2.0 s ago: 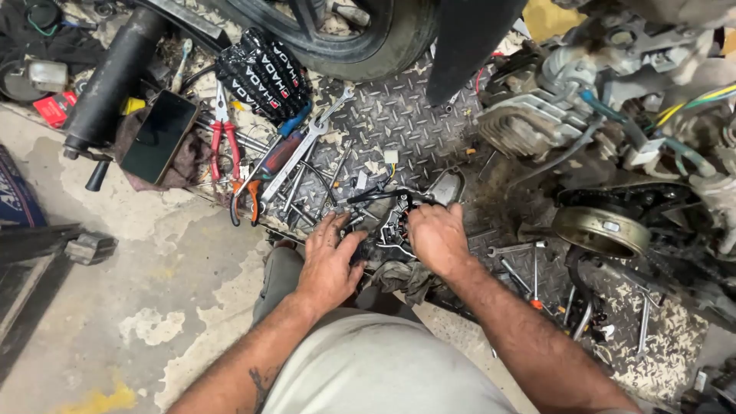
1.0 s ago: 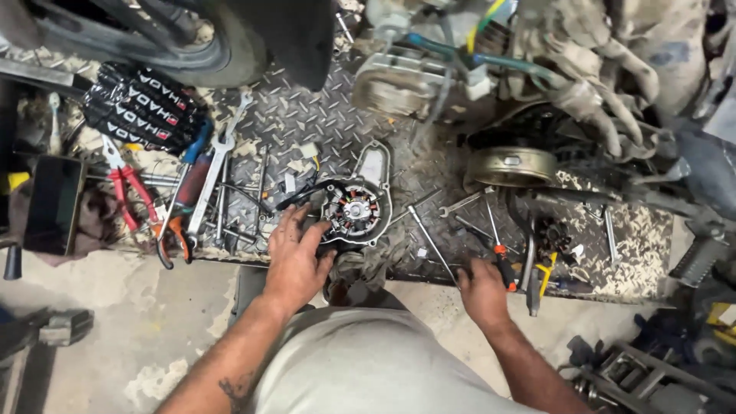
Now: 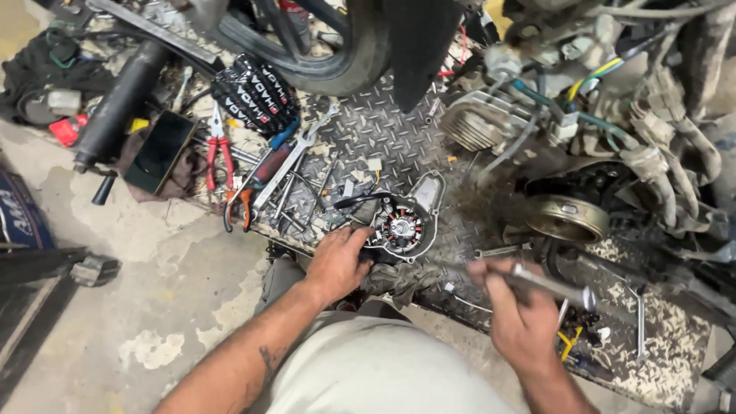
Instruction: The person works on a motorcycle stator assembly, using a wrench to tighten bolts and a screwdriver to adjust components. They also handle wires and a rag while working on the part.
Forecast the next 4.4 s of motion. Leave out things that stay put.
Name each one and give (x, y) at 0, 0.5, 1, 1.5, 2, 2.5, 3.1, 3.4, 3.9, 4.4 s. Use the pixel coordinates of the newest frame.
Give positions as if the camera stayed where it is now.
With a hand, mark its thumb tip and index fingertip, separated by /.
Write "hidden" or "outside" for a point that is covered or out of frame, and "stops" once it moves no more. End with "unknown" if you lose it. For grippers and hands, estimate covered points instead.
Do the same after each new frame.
T-handle socket wrench: (495, 274) (441, 223) (428, 228) (437, 220) (441, 228) (437, 229) (433, 216) (438, 219) stops
left hand: (370, 267)/(373, 231) (366, 269)/(368, 233) (363, 252)/(365, 221) (445, 233)/(450, 214) (446, 258)/(458, 249) (433, 248)/(437, 247) (419, 236)/(425, 236) (437, 248)/(428, 244) (404, 252)/(415, 210) (370, 261)/(383, 191)
right hand: (493, 278)/(476, 271) (422, 227)/(418, 224) (412, 229)/(406, 223) (416, 245)/(420, 229) (405, 231)/(430, 214) (427, 278)/(465, 282) (406, 278)/(423, 280) (396, 270)/(374, 243) (445, 264)/(411, 211) (426, 225)/(446, 224)

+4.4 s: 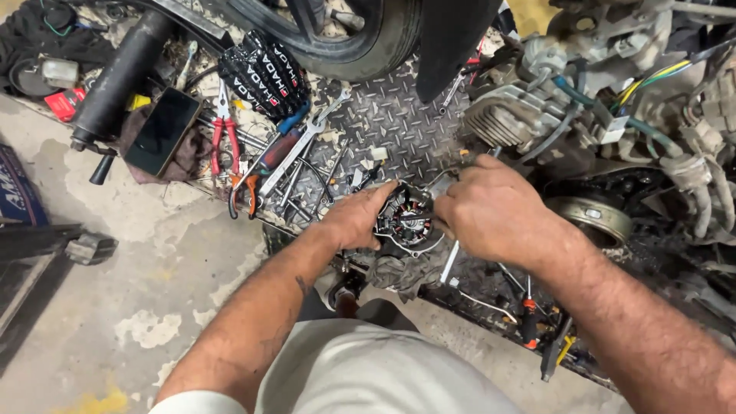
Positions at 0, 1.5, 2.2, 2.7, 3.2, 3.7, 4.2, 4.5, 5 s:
T-handle socket wrench: (451, 221) (441, 221) (425, 215) (432, 217) (418, 219) (444, 236) (447, 221) (454, 229) (467, 228)
left hand: (377, 254)/(393, 184) (380, 245)/(405, 169) (364, 241)/(407, 178) (379, 239)/(406, 176) (375, 236)/(408, 182) (375, 242)/(408, 169) (383, 250)/(397, 176) (377, 254)/(391, 185) (375, 257)/(384, 193)
right hand: (440, 223)/(461, 223) (448, 238)/(455, 237) (410, 249)/(415, 244) (452, 236)/(466, 253) (438, 222)/(449, 248) (471, 246)/(486, 275) (472, 213)/(481, 244) (497, 248)/(464, 227) (450, 236)/(461, 224)

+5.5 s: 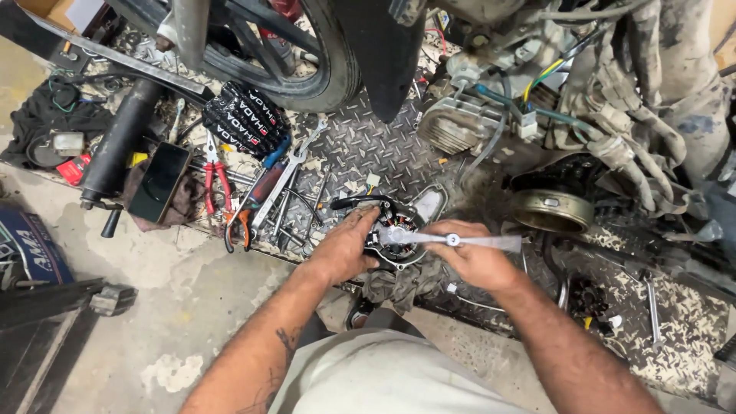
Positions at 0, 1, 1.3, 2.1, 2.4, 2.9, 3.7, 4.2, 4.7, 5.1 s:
T-handle socket wrench: (437, 239) (437, 240) (427, 237) (433, 244) (419, 237) (425, 266) (411, 232) (399, 228) (407, 241) (417, 250)
stator assembly in metal cover: (399, 233) (403, 237) (401, 235) (394, 232) (388, 227) stops
left hand: (375, 272)/(374, 213) (388, 261)/(396, 213) (395, 253)/(413, 215) (375, 271)/(373, 220) (363, 256)/(383, 195) (359, 271)/(383, 198) (358, 257)/(378, 198) (359, 254)/(380, 199) (356, 254)/(376, 200) (357, 259)/(381, 196)
right hand: (428, 246)/(423, 235) (406, 246)/(416, 234) (418, 245)/(406, 237) (448, 242)/(444, 249) (435, 255)/(443, 252) (451, 325)/(434, 299) (432, 247)/(422, 236) (428, 237)/(433, 230) (452, 264)/(441, 243) (432, 288)/(455, 270)

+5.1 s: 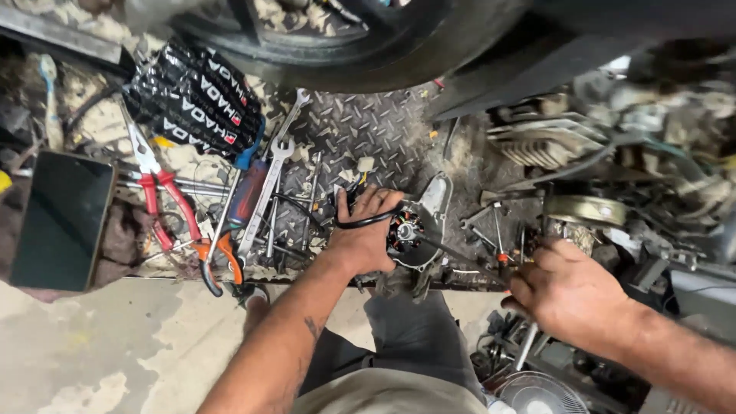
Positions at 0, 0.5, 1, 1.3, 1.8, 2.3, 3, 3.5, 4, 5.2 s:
T-handle socket wrench: (469, 262) (470, 261) (488, 265) (471, 291) (456, 283) (445, 288) (442, 280) (450, 286) (440, 288) (468, 292)
right hand: (501, 305)/(521, 284) (506, 284)/(540, 292) (521, 299)/(554, 304) (490, 318)/(521, 328) (477, 299)/(492, 309) (449, 315)/(458, 308) (452, 284)/(443, 273) (491, 320)/(465, 272) (449, 324)/(489, 313) (482, 319)/(490, 316)

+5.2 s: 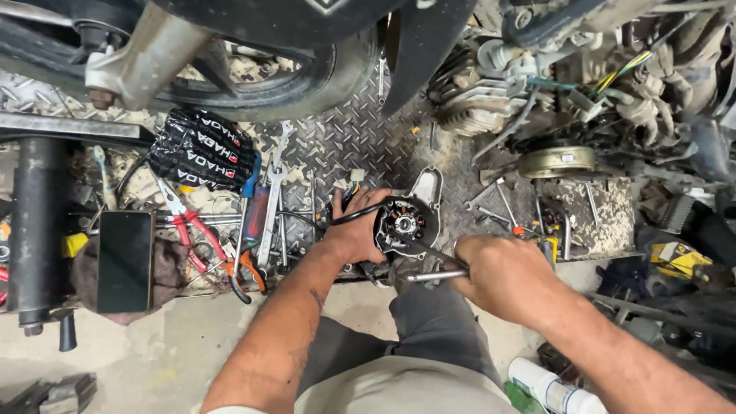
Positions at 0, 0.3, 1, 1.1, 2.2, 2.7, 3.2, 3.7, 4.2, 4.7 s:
T-handle socket wrench: (444, 259) (436, 248) (428, 245) (428, 246) (418, 250) (405, 255) (411, 232) (430, 245) (521, 296) (506, 280)
right hand: (459, 280)/(469, 277) (441, 261)/(449, 257) (435, 254)/(442, 252) (435, 254)/(443, 256) (407, 275)/(414, 236) (418, 282)/(423, 287) (416, 254)/(414, 263) (438, 273)/(440, 276) (560, 348)/(547, 348) (525, 332)/(511, 330)

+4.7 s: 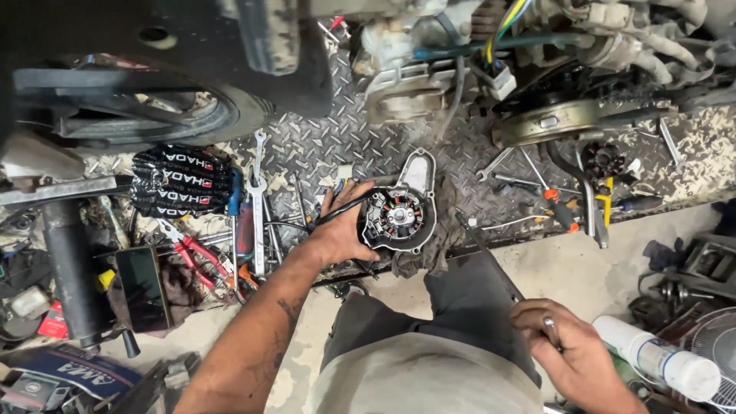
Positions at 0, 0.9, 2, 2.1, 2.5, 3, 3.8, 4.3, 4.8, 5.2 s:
T-handle socket wrench: (501, 274) (473, 188) (447, 184) stops
orange and black screwdriver: (551, 194) (551, 194) (546, 284) (508, 302) (420, 271) (417, 263) stops
right hand: (530, 330)/(515, 328) (467, 251)/(465, 246) (556, 311)/(566, 286) (530, 331)/(533, 294) (452, 289)/(443, 251) (449, 283)/(439, 247) stops

